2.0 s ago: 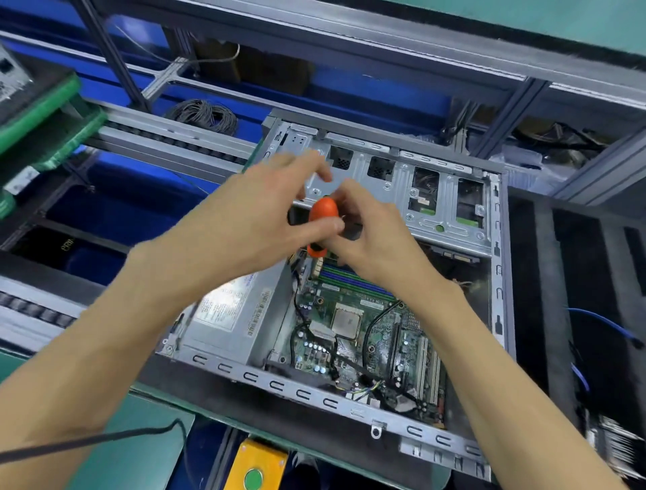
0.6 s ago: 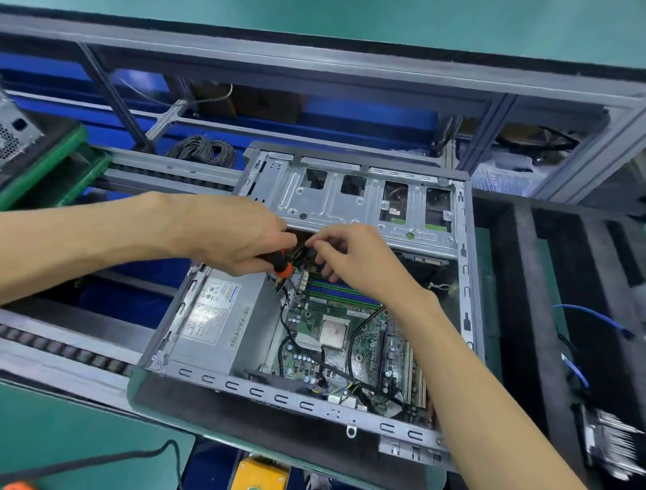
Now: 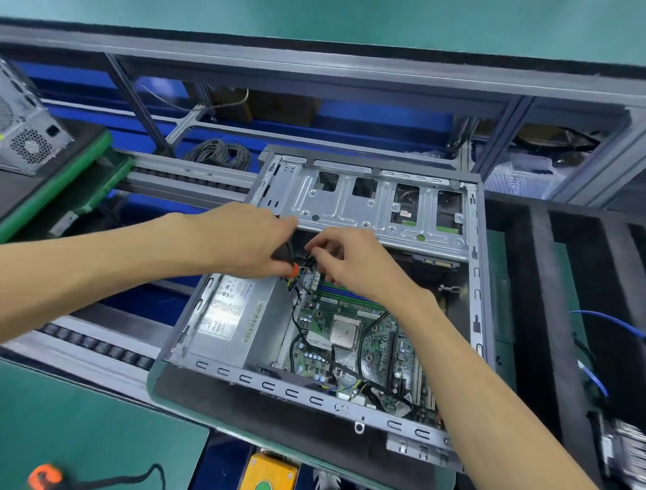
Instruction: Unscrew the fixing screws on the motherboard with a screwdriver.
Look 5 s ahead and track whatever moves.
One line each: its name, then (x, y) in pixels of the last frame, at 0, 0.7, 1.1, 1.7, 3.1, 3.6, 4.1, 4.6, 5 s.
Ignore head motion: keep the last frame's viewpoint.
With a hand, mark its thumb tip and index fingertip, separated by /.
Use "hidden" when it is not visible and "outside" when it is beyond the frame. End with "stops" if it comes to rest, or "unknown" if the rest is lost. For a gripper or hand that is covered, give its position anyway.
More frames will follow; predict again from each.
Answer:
short orange and black screwdriver: (290, 267) (283, 262) (301, 262) (296, 265) (298, 255) (300, 243) (302, 258) (303, 251) (306, 253)
left hand: (297, 261)/(284, 232) (294, 260)/(275, 230) (303, 256)/(314, 232) (299, 264)/(293, 245) (319, 233)/(305, 218) (325, 244)/(302, 221) (302, 252)/(312, 242) (326, 237)/(279, 226) (325, 232)/(311, 203)
right hand: (315, 249)/(305, 250) (316, 238)/(305, 245) (319, 230)/(310, 237) (329, 218)/(317, 226) (292, 279)/(291, 254) (283, 267)/(301, 266) (284, 272)/(298, 269) (283, 270)/(293, 267) (285, 269)/(306, 270)

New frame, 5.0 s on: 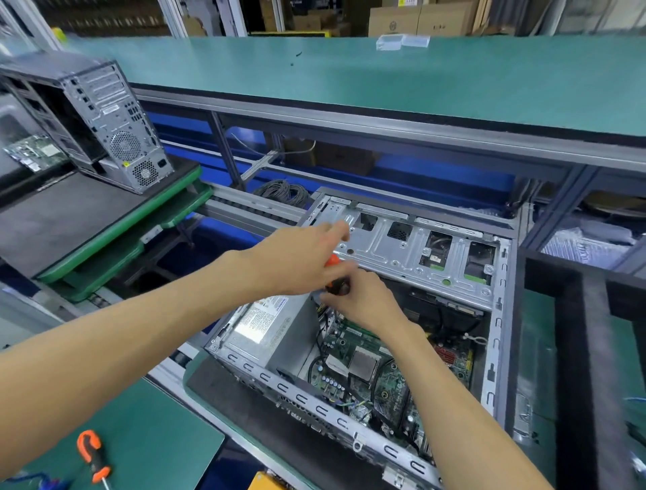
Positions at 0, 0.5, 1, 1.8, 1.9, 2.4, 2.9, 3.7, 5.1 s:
short orange and black screwdriver: (336, 279) (334, 281) (337, 282) (393, 251) (396, 252) (353, 272) (350, 275) (346, 280) (348, 274)
left hand: (353, 261)/(346, 236) (351, 276)/(341, 264) (356, 270)/(343, 238) (315, 245)/(324, 265) (321, 258)/(331, 270) (314, 274)/(317, 288) (314, 273)/(314, 289) (321, 264)/(339, 243) (314, 210)/(313, 243)
right hand: (317, 291)/(334, 294) (318, 299)/(329, 295) (314, 293)/(323, 293) (363, 252)/(371, 268) (364, 254)/(374, 267) (337, 285)/(352, 292) (334, 288)/(349, 292) (336, 297)/(340, 287) (332, 287)/(336, 283)

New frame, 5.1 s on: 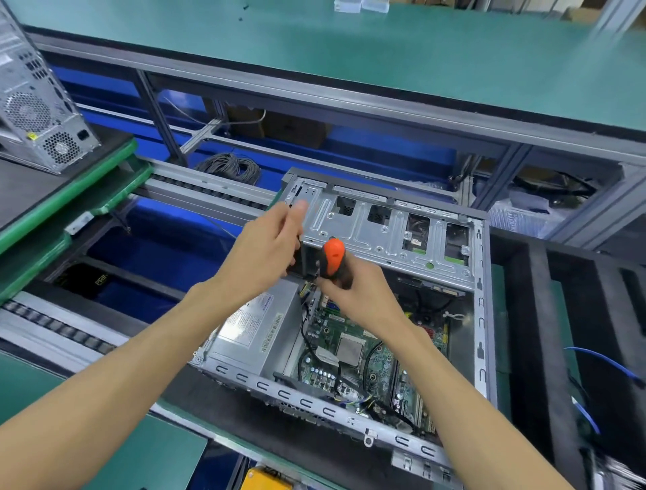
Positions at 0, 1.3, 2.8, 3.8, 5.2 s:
short orange and black screwdriver: (335, 265) (452, 292) (438, 298) (441, 302) (441, 305)
left hand: (303, 201)/(299, 235) (369, 324)/(364, 326) (368, 323)/(362, 325) (368, 322)/(363, 324) (445, 307)/(464, 289)
right hand: (319, 279)/(323, 275) (432, 291)/(456, 291) (416, 297)/(445, 296) (418, 299)/(447, 298) (417, 309)/(438, 308)

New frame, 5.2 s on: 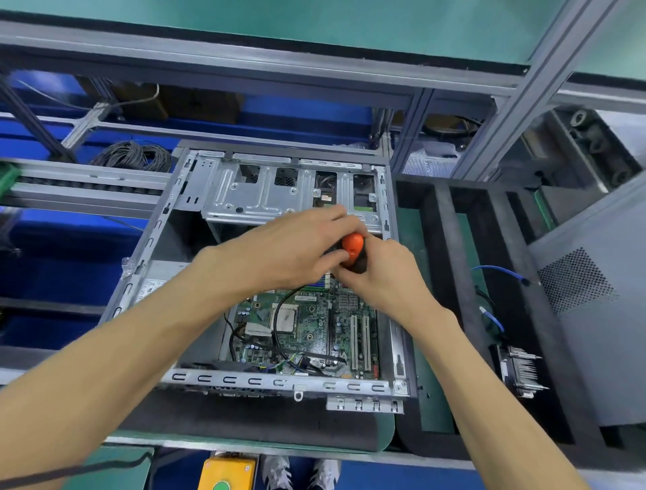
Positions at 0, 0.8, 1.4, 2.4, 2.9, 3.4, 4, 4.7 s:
left hand: (351, 253)/(367, 233) (369, 246)/(349, 231) (365, 246)/(330, 230) (369, 258)/(331, 238) (355, 234)/(335, 246) (318, 290)/(310, 302) (318, 305)/(304, 315) (316, 307)/(305, 313)
right hand: (333, 263)/(351, 257) (332, 265)/(347, 245) (322, 269)/(339, 249) (330, 269)/(344, 238) (328, 259)/(345, 244) (320, 232)/(348, 228) (333, 238)/(344, 230) (335, 237)/(323, 215)

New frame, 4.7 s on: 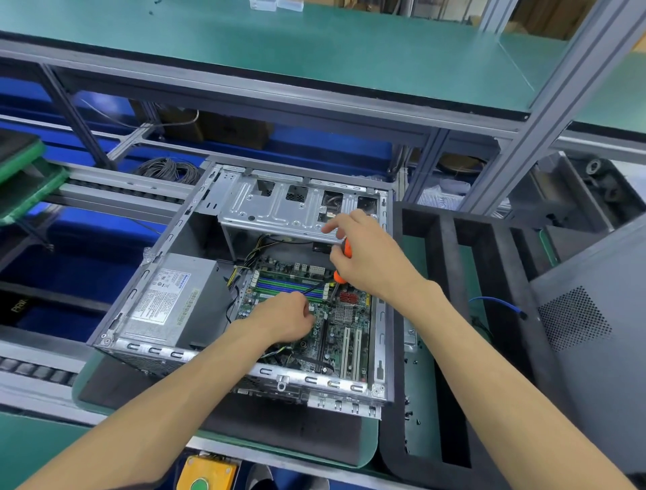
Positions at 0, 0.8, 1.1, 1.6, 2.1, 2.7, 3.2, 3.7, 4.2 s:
short orange and black screwdriver: (342, 267) (338, 271) (345, 269) (341, 266) (342, 259) (355, 243) (458, 266) (527, 331) (542, 326)
left hand: (312, 314)/(300, 320) (312, 317)/(301, 322) (312, 318)/(302, 324) (312, 321)/(302, 326) (313, 299)/(315, 312) (315, 285)/(332, 301) (343, 278)/(317, 281) (453, 310)/(465, 321) (461, 324)/(445, 327)
right hand: (332, 247)/(324, 227) (320, 239)/(331, 249) (339, 233)/(365, 223) (330, 254)/(331, 242) (345, 256)/(334, 237) (368, 236)/(357, 214) (488, 264)/(495, 231) (560, 331)/(566, 300) (571, 317)/(568, 291)

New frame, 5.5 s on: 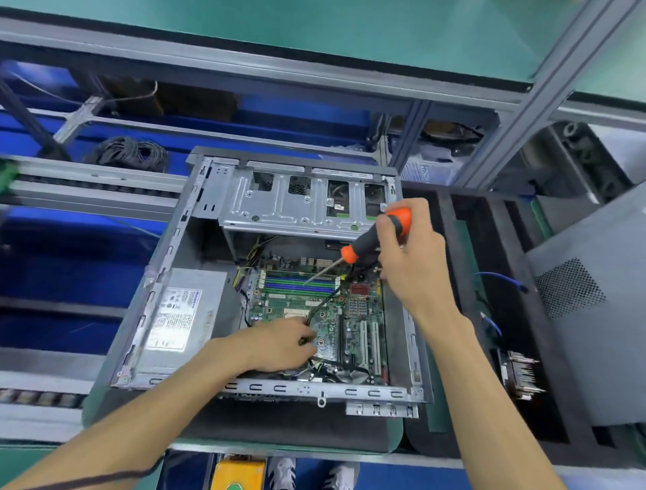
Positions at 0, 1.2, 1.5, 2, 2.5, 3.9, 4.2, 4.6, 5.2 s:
short orange and black screwdriver: (361, 245) (367, 285) (184, 384) outside outside outside outside hidden hidden
long orange and black screwdriver: hidden hidden outside outside outside (231, 202) (399, 144) (447, 199) (438, 213)
left hand: (319, 343)/(314, 333) (314, 256)/(331, 227) (85, 362)/(76, 302) outside outside (265, 371)/(284, 349) (346, 308)/(348, 311) (339, 311)/(346, 287) (348, 308)/(354, 290)
right hand: (383, 215)/(389, 215) (363, 266)/(361, 286) (193, 325)/(196, 339) outside outside (252, 290)/(255, 329) (376, 185)/(355, 188) (484, 138)/(438, 200) (462, 166)/(434, 220)

